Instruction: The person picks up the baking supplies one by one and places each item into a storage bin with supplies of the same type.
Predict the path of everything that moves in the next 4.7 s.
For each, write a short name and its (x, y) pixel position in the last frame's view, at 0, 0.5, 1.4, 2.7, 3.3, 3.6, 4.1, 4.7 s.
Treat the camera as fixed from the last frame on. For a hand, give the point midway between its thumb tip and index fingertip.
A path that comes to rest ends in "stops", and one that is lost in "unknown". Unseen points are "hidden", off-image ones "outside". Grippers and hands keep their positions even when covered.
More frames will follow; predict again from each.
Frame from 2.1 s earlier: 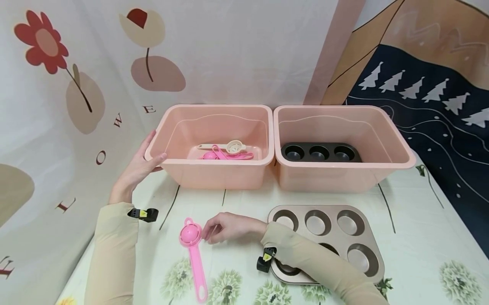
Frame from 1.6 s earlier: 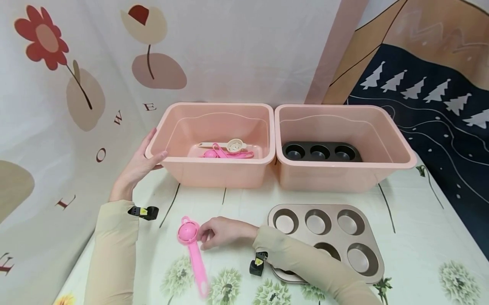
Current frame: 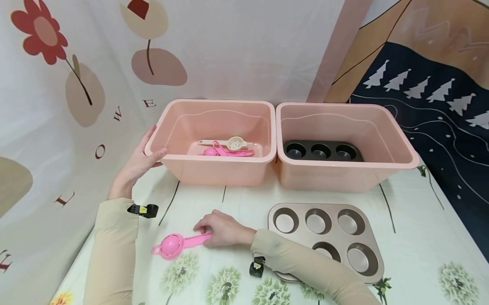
pink egg separator: (188, 242) (189, 231) (201, 216) (213, 200) (214, 189) (216, 182) (217, 172) (223, 154)
right hand: (193, 238) (195, 232) (207, 218) (220, 201) (224, 191) (226, 184) (228, 175) (234, 157)

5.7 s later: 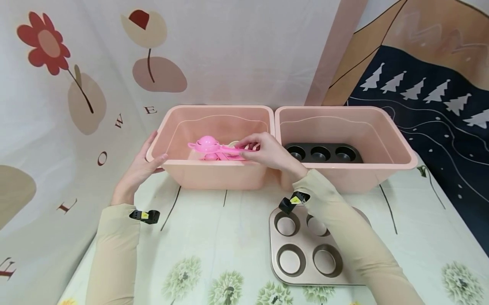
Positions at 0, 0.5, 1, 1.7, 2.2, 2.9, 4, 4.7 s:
pink egg separator: (222, 149) (219, 157) (231, 157) (243, 157) stops
left hand: (155, 143) (154, 143) (155, 143) (154, 144) (153, 143) (147, 152) (160, 181) (170, 194)
right hand: (231, 150) (226, 154) (228, 151) (248, 143) (260, 147) (283, 149) (341, 144) (381, 146)

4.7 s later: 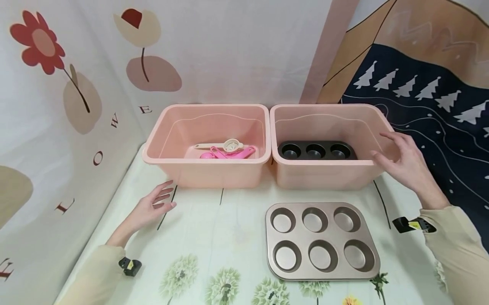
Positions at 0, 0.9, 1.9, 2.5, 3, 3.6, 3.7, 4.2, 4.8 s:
champagne-gold six-cup muffin tin: (320, 239) (320, 239) (320, 239) (320, 239) (320, 239) (320, 239) (320, 239) (320, 239) (324, 228)
left hand: (167, 192) (196, 203) (239, 215) (257, 221) (261, 222) (267, 224) (267, 223) (268, 219) (276, 203)
right hand: (374, 142) (383, 140) stops

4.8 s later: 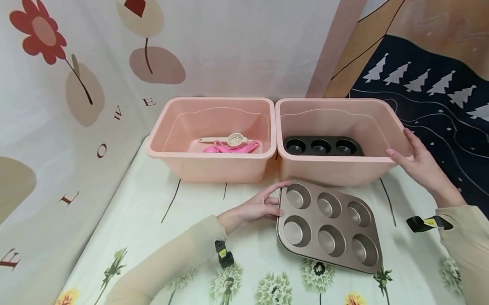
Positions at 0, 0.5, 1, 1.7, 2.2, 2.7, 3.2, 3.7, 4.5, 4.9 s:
champagne-gold six-cup muffin tin: (329, 225) (327, 223) (324, 225) (323, 232) (325, 229) (325, 229) (319, 213) (316, 183) (319, 140) (322, 131)
left hand: (280, 199) (278, 194) (277, 191) (279, 188) (278, 187) (277, 179) (266, 160) (257, 142) (258, 114) (261, 107)

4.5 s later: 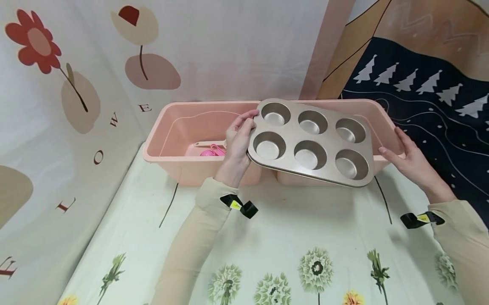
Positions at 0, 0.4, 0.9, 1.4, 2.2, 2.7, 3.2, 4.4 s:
champagne-gold six-cup muffin tin: (311, 141) (314, 132) (312, 125) (316, 128) (314, 137) (319, 138) (326, 140) (317, 150)
left hand: (251, 116) (254, 110) (257, 109) (270, 111) (287, 118) (292, 121) (301, 127) (289, 130)

